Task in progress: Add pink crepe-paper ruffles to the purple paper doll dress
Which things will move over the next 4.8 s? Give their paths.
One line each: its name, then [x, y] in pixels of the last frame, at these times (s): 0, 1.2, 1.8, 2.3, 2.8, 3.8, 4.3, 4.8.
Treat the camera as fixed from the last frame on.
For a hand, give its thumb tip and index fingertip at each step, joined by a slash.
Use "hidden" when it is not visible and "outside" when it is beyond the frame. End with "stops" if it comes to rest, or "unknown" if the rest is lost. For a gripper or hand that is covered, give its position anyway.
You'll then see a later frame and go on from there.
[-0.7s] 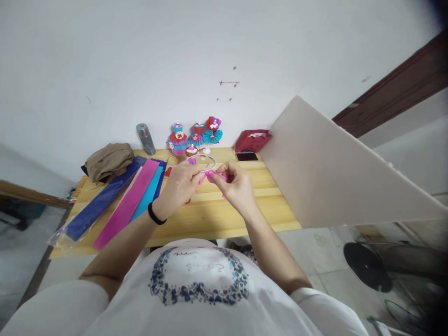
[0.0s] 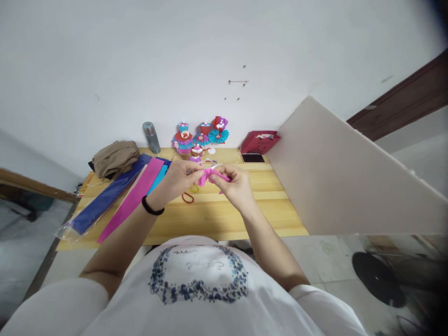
pink crepe-paper strip: [208, 175] [208, 172] [208, 177] [202, 164] [201, 165] [200, 174] [203, 176] [201, 181]
thin white tape roll: [208, 164] [208, 159] [208, 162] [201, 155] [200, 153] [199, 158] [202, 166] [200, 170]
left hand: [204, 172]/[206, 180] [206, 167]/[213, 167] [204, 169]/[207, 175] [207, 165]/[207, 168] [205, 170]/[201, 166] [194, 164]/[194, 161] [195, 172]/[194, 183] [193, 174]/[189, 181]
right hand: [209, 175]/[212, 179] [212, 169]/[214, 174] [211, 172]/[210, 173] [209, 163]/[210, 166] [207, 164]/[208, 166] [205, 171]/[204, 172] [201, 175]/[198, 169] [204, 174]/[202, 168]

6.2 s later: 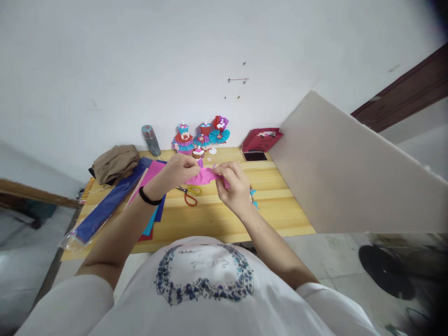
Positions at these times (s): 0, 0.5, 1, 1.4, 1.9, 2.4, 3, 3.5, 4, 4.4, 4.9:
pink crepe-paper strip: [204, 176] [205, 176] [205, 179] [206, 181] [207, 180] [215, 176] [213, 179] [210, 179] [210, 180] [211, 182] [210, 192]
left hand: [197, 170]/[187, 174] [196, 169]/[187, 173] [196, 173]/[185, 176] [197, 175]/[189, 179] [197, 175]/[189, 179] [203, 170]/[202, 181] [203, 167]/[197, 179] [203, 171]/[203, 181] [206, 175]/[207, 182] [207, 178]/[208, 185] [209, 178]/[206, 186]
right hand: [220, 175]/[209, 175] [220, 175]/[218, 184] [219, 177]/[216, 186] [218, 177]/[212, 183] [220, 181]/[219, 188] [221, 163]/[223, 173] [213, 171]/[221, 180] [210, 178]/[215, 183] [211, 178]/[218, 181] [211, 182]/[212, 180] [206, 185]/[214, 187]

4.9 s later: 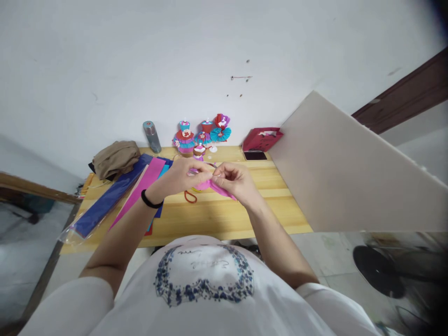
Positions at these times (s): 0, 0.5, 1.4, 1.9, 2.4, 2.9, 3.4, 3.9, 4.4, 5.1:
pink crepe-paper strip: [212, 186] [212, 176] [214, 170] [217, 175] [220, 178] [223, 175] [224, 175] [209, 183] [211, 176] [212, 175]
left hand: [211, 172]/[208, 180] [205, 171]/[203, 178] [207, 166]/[204, 177] [208, 167]/[204, 179] [209, 170]/[208, 180] [215, 174]/[213, 179] [215, 174]/[211, 183] [211, 173]/[205, 185] [211, 170]/[196, 184] [209, 168]/[200, 179]
right hand: [209, 179]/[216, 181] [209, 178]/[207, 166] [212, 169]/[218, 174] [211, 173]/[213, 179] [214, 176]/[213, 180] [219, 172]/[224, 178] [217, 171]/[225, 172] [214, 177]/[212, 179] [219, 187]/[219, 171] [223, 188]/[220, 186]

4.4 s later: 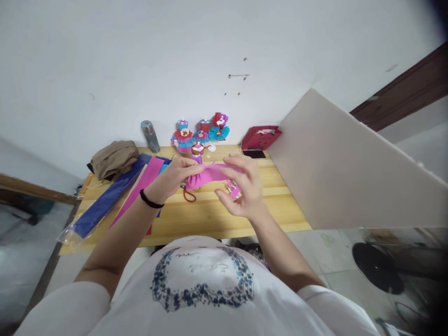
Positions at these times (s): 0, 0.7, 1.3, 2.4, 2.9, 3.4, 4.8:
pink crepe-paper strip: [208, 175] [209, 173] [216, 174] [218, 178] [220, 177] [221, 176] [213, 190]
left hand: [208, 168]/[193, 182] [206, 166]/[197, 178] [210, 171]/[202, 179] [209, 172]/[210, 180] [212, 174]/[213, 179] [214, 174]/[217, 177] [214, 178]/[204, 190]
right hand: [216, 185]/[215, 169] [220, 186]/[216, 184] [210, 174]/[217, 178] [213, 176]/[216, 181] [214, 174]/[218, 179] stops

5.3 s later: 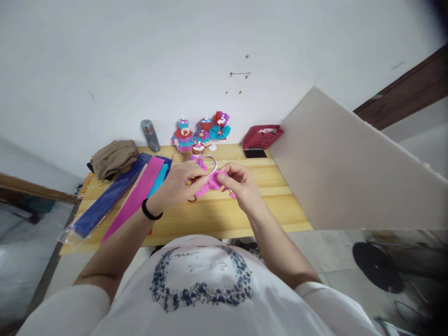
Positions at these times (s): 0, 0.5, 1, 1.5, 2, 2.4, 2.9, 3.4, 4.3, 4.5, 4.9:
pink crepe-paper strip: [212, 183] [217, 179] [211, 183] [219, 177] [217, 177] [211, 183] [214, 181] [214, 182] [207, 169] [203, 171] [204, 174]
left hand: [208, 175]/[201, 188] [209, 174]/[206, 182] [209, 176]/[208, 184] [209, 175]/[210, 183] [209, 178]/[210, 188] [204, 178]/[207, 186] [205, 178]/[199, 192] [208, 180]/[207, 191] [200, 169]/[203, 174] [215, 177]/[211, 178] [217, 184]/[211, 183]
right hand: [213, 175]/[219, 180] [211, 179]/[215, 182] [212, 178]/[213, 180] [212, 175]/[217, 180] [210, 178]/[222, 184] [215, 178]/[219, 183] [211, 183]/[213, 186] [212, 180]/[219, 184] [216, 167]/[219, 171] [212, 170]/[215, 172] [214, 171]/[215, 171]

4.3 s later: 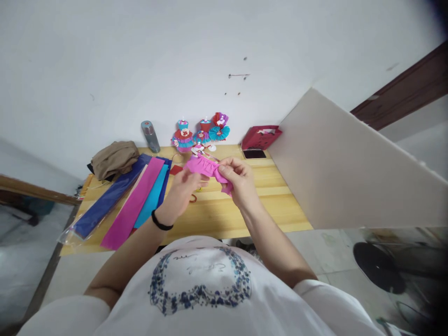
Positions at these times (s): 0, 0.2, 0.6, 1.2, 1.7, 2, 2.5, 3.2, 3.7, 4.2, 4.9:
pink crepe-paper strip: [208, 168] [204, 170] [204, 172] [204, 178] [208, 181] [208, 182] [211, 177] [209, 175] [214, 175] [242, 171] [256, 169]
thin white tape roll: [206, 158] [204, 158] [207, 159] [204, 162] [205, 165] [205, 165] [208, 168] [207, 168] [206, 168] [225, 158] [248, 155]
left hand: [201, 168]/[204, 172] [216, 175]/[212, 176] [217, 182]/[211, 181] [193, 171]/[197, 163] [204, 174]/[203, 182] [202, 174]/[202, 181] [198, 171]/[197, 181] [189, 172]/[188, 180] [198, 171]/[196, 180] [219, 165]/[220, 173] [248, 164]/[246, 170]
right hand: [216, 166]/[220, 170] [212, 168]/[216, 170] [215, 169]/[216, 170] [210, 174]/[210, 176] [207, 179]/[206, 179] [207, 176]/[207, 176] [205, 179]/[206, 167] [212, 186]/[211, 165] [226, 179]/[222, 176] [272, 169]/[263, 168] [249, 171]/[256, 175]

